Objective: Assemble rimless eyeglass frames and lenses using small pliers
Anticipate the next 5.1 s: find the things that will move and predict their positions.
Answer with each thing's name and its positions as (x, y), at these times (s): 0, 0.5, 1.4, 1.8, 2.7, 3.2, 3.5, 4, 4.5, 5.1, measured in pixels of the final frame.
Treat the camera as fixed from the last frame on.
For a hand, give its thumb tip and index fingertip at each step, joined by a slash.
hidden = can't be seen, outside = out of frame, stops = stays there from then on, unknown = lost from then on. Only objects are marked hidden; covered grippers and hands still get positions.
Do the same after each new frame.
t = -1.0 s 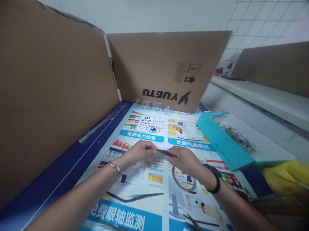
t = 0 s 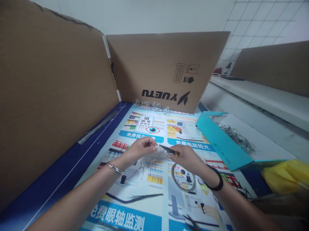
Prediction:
small pliers with yellow handles: (172, 151) (172, 154) (171, 157) (172, 153) (164, 164) (161, 167) (155, 168) (160, 162) (172, 145) (170, 148)
thin wire eyeglass frame: (157, 154) (157, 155) (156, 158) (155, 153) (151, 152) (148, 152) (147, 153) (149, 152) (157, 152) (159, 157)
left hand: (158, 148)/(156, 147) (156, 148)/(151, 148) (156, 154)/(156, 156) (153, 146)/(151, 149) (145, 135)/(144, 139) (146, 136)/(143, 141) (146, 137)/(143, 142) (147, 138)/(146, 142) (153, 147)/(152, 150) (158, 155)/(157, 157)
right hand: (170, 155)/(173, 159) (169, 156)/(175, 162) (168, 159)/(173, 164) (170, 157)/(171, 157) (167, 165)/(168, 166) (164, 166)/(166, 168) (165, 171)/(163, 174) (168, 163)/(165, 164) (176, 147)/(176, 148) (176, 150)/(176, 151)

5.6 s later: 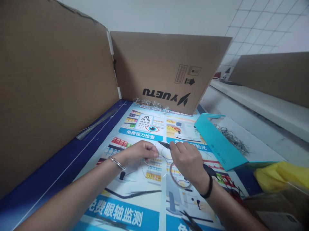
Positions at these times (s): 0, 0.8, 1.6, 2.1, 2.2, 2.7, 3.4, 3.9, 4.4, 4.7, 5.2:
small pliers with yellow handles: (168, 146) (168, 148) (172, 152) (172, 151) (171, 151) (171, 150) (172, 150) (172, 150) (172, 149) (168, 149) (166, 144)
thin wire eyeglass frame: (159, 156) (159, 157) (157, 156) (157, 154) (157, 154) (158, 153) (156, 151) (156, 151) (156, 150) (156, 151) (156, 147)
left hand: (159, 157)/(157, 157) (158, 155)/(156, 155) (156, 157)/(155, 158) (158, 149)/(155, 153) (157, 147)/(156, 153) (159, 149)/(156, 152) (157, 145)/(154, 147) (156, 147)/(154, 148) (155, 143)/(153, 146) (156, 146)/(155, 148) (157, 143)/(155, 145)
right hand: (174, 149)/(171, 145) (173, 149)/(170, 145) (168, 155)/(168, 156) (170, 152)/(172, 156) (170, 153)/(171, 155) (170, 152)/(171, 153) (170, 151)/(172, 153) (170, 152)/(173, 156) (169, 150)/(169, 150) (170, 151)/(169, 149) (170, 146)/(169, 146)

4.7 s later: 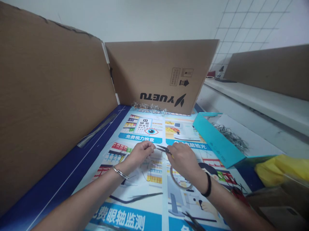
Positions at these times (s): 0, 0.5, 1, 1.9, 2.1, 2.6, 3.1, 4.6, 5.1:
left hand: (155, 149)/(153, 151) (155, 145)/(153, 148) (155, 145)/(152, 148) (156, 148)/(154, 151) (155, 149)/(154, 151) (155, 149)/(154, 151) (155, 149)/(154, 151) (152, 145)/(150, 147) (161, 150)/(158, 152)
right hand: (169, 153)/(168, 151) (169, 147)/(168, 148) (167, 146)/(167, 147) (170, 149)/(169, 150) (170, 149)/(169, 150) (170, 149)/(169, 152) (171, 150)/(170, 153) (169, 149)/(170, 151) (165, 150)/(168, 155)

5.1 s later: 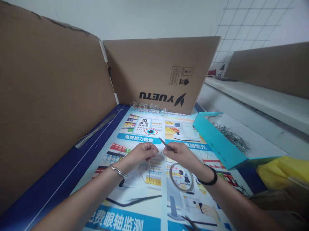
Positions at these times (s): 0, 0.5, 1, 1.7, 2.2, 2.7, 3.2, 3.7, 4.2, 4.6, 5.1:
small pliers with yellow handles: (169, 148) (168, 144) (161, 145) (164, 144) (167, 170) (185, 161) (186, 161) (178, 166) (172, 158) (171, 160) (175, 156)
thin wire eyeglass frame: (158, 155) (158, 154) (154, 155) (152, 152) (149, 152) (154, 154) (155, 153) (154, 155) (155, 154) (155, 157) (158, 162)
left hand: (160, 151)/(157, 154) (157, 153)/(157, 150) (155, 152)/(153, 152) (152, 146)/(149, 148) (143, 134)/(141, 137) (150, 140)/(148, 143) (152, 142)/(150, 145) (151, 143)/(150, 145) (154, 144)/(153, 147) (155, 145)/(155, 149) (160, 151)/(157, 156)
right hand: (164, 152)/(167, 156) (163, 149)/(165, 151) (157, 149)/(160, 153) (160, 149)/(163, 153) (170, 172)/(170, 171) (191, 162)/(191, 163) (193, 161)/(192, 163) (184, 165)/(183, 168) (169, 164)/(172, 158) (166, 167)/(169, 160) (170, 161)/(173, 155)

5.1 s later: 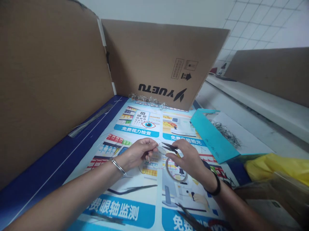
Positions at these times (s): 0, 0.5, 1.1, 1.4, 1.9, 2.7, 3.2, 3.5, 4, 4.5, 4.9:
small pliers with yellow handles: (173, 149) (176, 147) (178, 153) (175, 154) (174, 153) stops
left hand: (159, 144)/(156, 148) (160, 146)/(157, 150) (159, 145)/(156, 148) (159, 145)/(156, 147) (159, 145)/(156, 147) (157, 143)/(156, 145) (157, 141)/(155, 144) (156, 142)/(156, 144) (158, 142)/(156, 144) (161, 149)/(155, 148) (161, 150)/(157, 148)
right hand: (168, 154)/(171, 148) (172, 150)/(174, 151) (175, 157)/(176, 159) (174, 156)/(175, 157) (174, 156)/(176, 157) (171, 155)/(174, 158) (169, 156)/(173, 160) (170, 155)/(172, 157) (171, 154)/(175, 158) (170, 155)/(173, 161) (170, 156)/(172, 159)

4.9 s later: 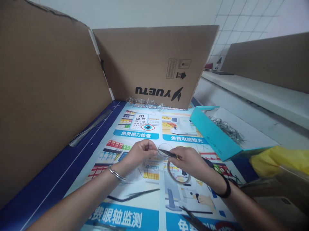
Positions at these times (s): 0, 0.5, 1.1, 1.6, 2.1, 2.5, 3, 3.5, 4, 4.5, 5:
thin wire eyeglass frame: (157, 155) (157, 154) (153, 155) (151, 157) (153, 160) (160, 157) (162, 159) (162, 155) (160, 154) stops
left hand: (160, 153)/(156, 151) (157, 145)/(156, 149) (151, 139)/(150, 145) (148, 137)/(149, 144) (150, 140)/(152, 146) (156, 144)/(156, 151) (158, 148)/(157, 155) (159, 149)/(157, 155) (156, 145)/(155, 149) stops
right hand: (170, 158)/(173, 161) (169, 158)/(172, 161) (169, 156)/(172, 158) (160, 167)/(165, 160) (163, 161)/(168, 155) (169, 152)/(171, 151) (166, 160)/(168, 159) (169, 161)/(167, 156) (166, 161)/(168, 159) (166, 161)/(166, 161) (166, 161)/(166, 161)

